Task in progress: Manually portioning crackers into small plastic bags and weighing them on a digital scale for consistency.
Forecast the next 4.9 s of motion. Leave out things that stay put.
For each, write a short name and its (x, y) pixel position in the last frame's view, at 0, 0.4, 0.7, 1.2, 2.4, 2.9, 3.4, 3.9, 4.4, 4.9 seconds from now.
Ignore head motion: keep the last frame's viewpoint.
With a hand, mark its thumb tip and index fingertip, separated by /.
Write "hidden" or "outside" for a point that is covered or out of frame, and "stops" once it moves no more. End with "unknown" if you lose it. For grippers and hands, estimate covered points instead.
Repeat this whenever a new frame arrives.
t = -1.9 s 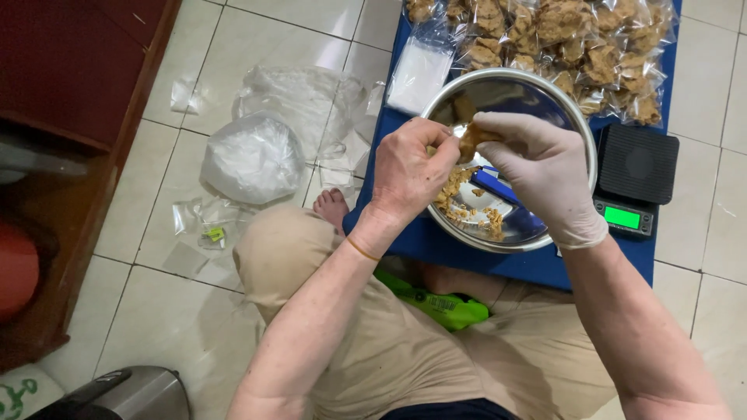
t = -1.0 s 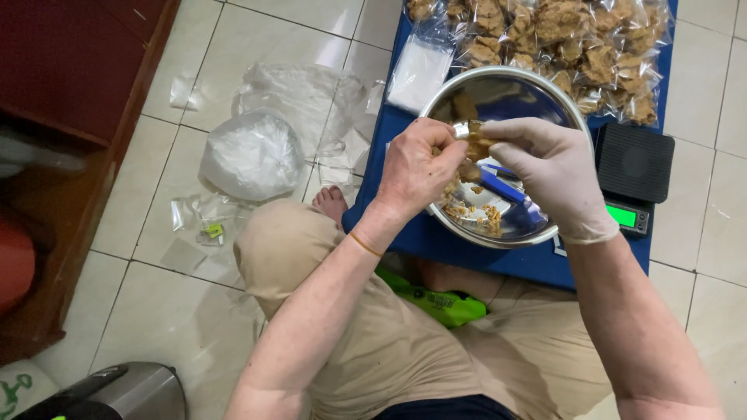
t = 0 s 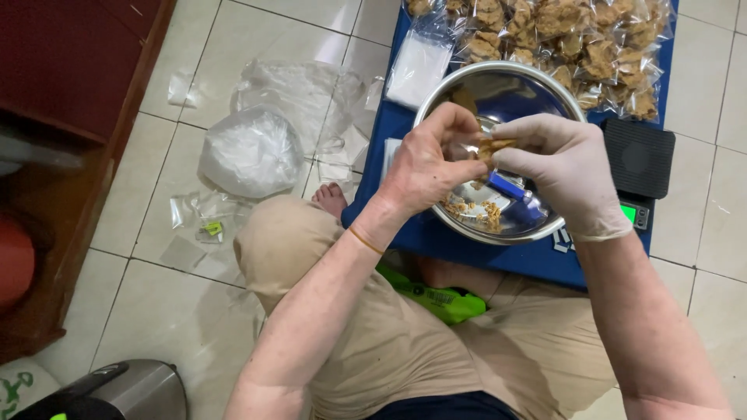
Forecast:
small clear plastic bag of crackers: (469, 157) (472, 167) (469, 175) (478, 175) (427, 126) (446, 146) (453, 158) (469, 160) (471, 159) (441, 132)
golden cracker piece: hidden hidden hidden hidden hidden hidden (518, 94) (492, 154) hidden hidden
left hand: (481, 172)/(478, 135) (485, 183)/(490, 120) (487, 169)/(480, 108) (473, 199)/(479, 189) (443, 138)/(437, 124) (469, 165)/(463, 140) (466, 176)/(466, 155) (476, 182)/(478, 162) (474, 179)/(486, 156) (452, 152)/(444, 113)
right hand: (500, 158)/(497, 134) (496, 174)/(479, 150) (492, 188)/(474, 154) (503, 168)/(494, 150) (459, 146)/(466, 121) (452, 142)/(457, 137) (534, 92)/(518, 64) (524, 144)/(515, 87) (500, 162)/(487, 145) (468, 164)/(462, 149)

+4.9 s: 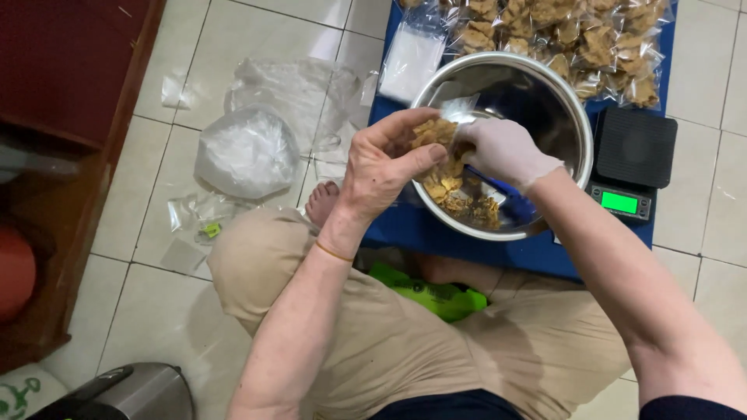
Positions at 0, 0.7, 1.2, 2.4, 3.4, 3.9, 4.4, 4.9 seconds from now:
small clear plastic bag of crackers: (437, 132) (453, 150) (437, 139) (451, 163) (470, 159) (463, 175) (466, 176) (609, 131)
left hand: (448, 152)/(439, 112) (459, 175)/(460, 133) (447, 161)/(441, 115) (466, 184)/(459, 144) (473, 188)/(480, 151) (478, 200)/(482, 186) (479, 183)/(486, 169) (424, 146)/(424, 119)
right hand: (468, 159)/(461, 144) (520, 100)/(513, 82) (523, 129)/(490, 109) (497, 184)/(478, 172) (533, 152)/(493, 134) (473, 178)/(475, 175) (495, 170)/(481, 157) (669, 122)/(679, 108)

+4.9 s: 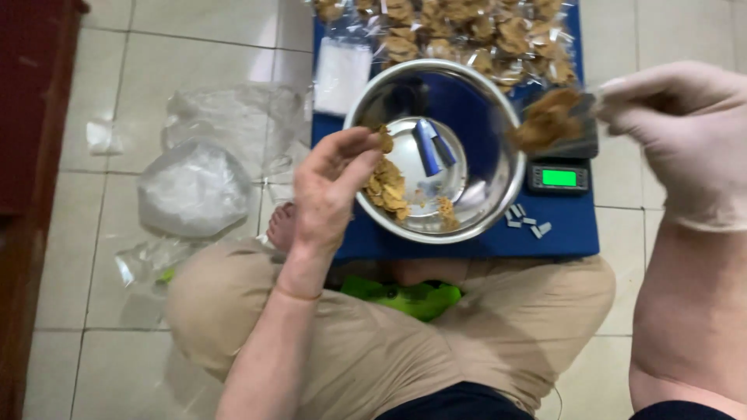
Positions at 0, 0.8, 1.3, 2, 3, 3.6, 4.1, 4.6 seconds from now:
small clear plastic bag of crackers: (551, 120) (578, 129) (579, 130) (583, 130) (407, 170) (308, 111) (316, 115) (320, 124)
left hand: (372, 161)/(369, 133) (381, 171)/(385, 151) (383, 173)/(383, 148) (385, 174)/(384, 149) (423, 210)/(427, 171) (316, 150)/(307, 111) (319, 161)/(294, 113) (332, 157)/(300, 105)
right hand: (602, 107)/(608, 92) (635, 123)/(629, 123) (662, 137)/(654, 138) (638, 128)/(631, 142) (440, 189)/(431, 174) (417, 170)/(402, 169) (403, 155)/(402, 153) (397, 166)/(398, 150)

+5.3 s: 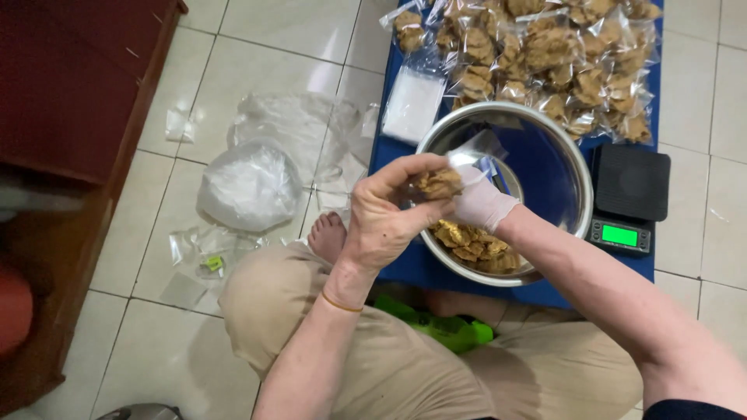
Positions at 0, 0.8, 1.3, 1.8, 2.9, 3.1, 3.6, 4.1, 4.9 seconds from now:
small clear plastic bag of crackers: (441, 181) (469, 216) (513, 234) (628, 229) outside outside outside outside (721, 291)
left hand: (458, 211)/(442, 161) (465, 233)/(471, 192) (493, 245)/(504, 209) (513, 241)/(516, 184) outside/(658, 238) outside outside (498, 221)/(504, 202) (561, 293)/(558, 195)
right hand: (434, 195)/(440, 187) (514, 209)/(493, 191) (532, 233)/(516, 195) (607, 206)/(596, 180) (693, 192)/(683, 197) (708, 211)/(700, 207) (721, 232)/(714, 223) (698, 199)/(688, 211) (644, 254)/(646, 250)

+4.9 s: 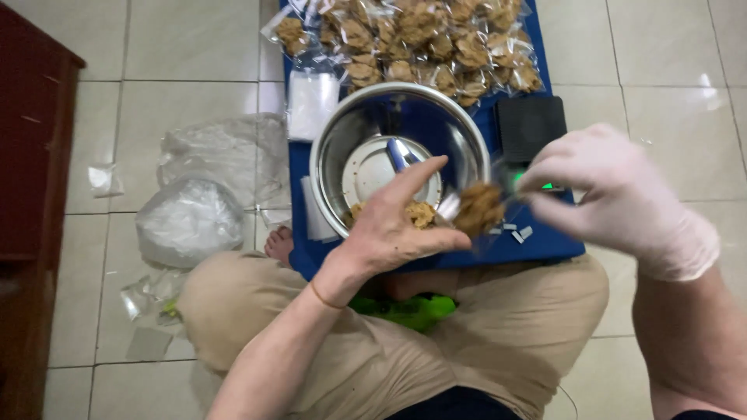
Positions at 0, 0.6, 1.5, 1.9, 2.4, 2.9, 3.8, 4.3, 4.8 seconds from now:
small clear plastic bag of crackers: (481, 208) (379, 196) (368, 215) (368, 214) (370, 214) (365, 211) (370, 212) (378, 212) (373, 218)
left hand: (463, 250)/(444, 162) (415, 210)/(395, 178) (380, 175)/(382, 170) (381, 180)/(386, 173) (382, 187)/(383, 176) (382, 185)/(384, 170) (376, 191)/(387, 185) (377, 191)/(391, 185) (380, 197)/(393, 193)
right hand: (531, 196)/(528, 192) (407, 177)/(401, 160) (412, 176)/(410, 160) (425, 181)/(427, 160) (427, 184)/(419, 167) (423, 176)/(413, 169) (449, 185)/(427, 173) (432, 176)/(434, 158) (441, 180)/(444, 146)

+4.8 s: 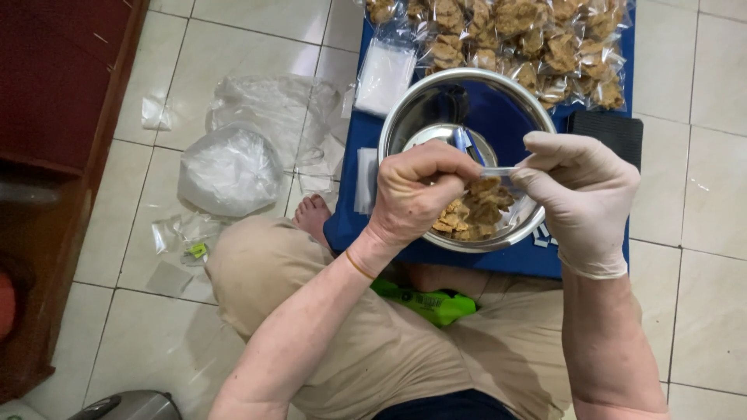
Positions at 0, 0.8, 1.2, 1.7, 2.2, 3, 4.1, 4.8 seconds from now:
small clear plastic bag of crackers: (486, 196) (472, 190) (446, 173) (422, 185) (432, 198) (433, 202) (436, 191) (439, 188)
blue stapler: (468, 147) (468, 147) (468, 147) (463, 152) (491, 114) (481, 123) (472, 115) (472, 114)
left hand: (458, 179)/(478, 177) (454, 168)/(461, 154) (436, 143)/(440, 141) (412, 149)/(418, 146) (434, 160)/(440, 159) (437, 163)/(442, 161) (433, 155)/(437, 155) (432, 155)/(434, 156)
right hand: (521, 175)/(537, 140) (490, 170)/(497, 137) (475, 149)/(479, 115) (452, 176)/(479, 155) (491, 137)/(474, 103) (469, 153)/(469, 119) (455, 138)/(463, 101) (460, 141)/(464, 102)

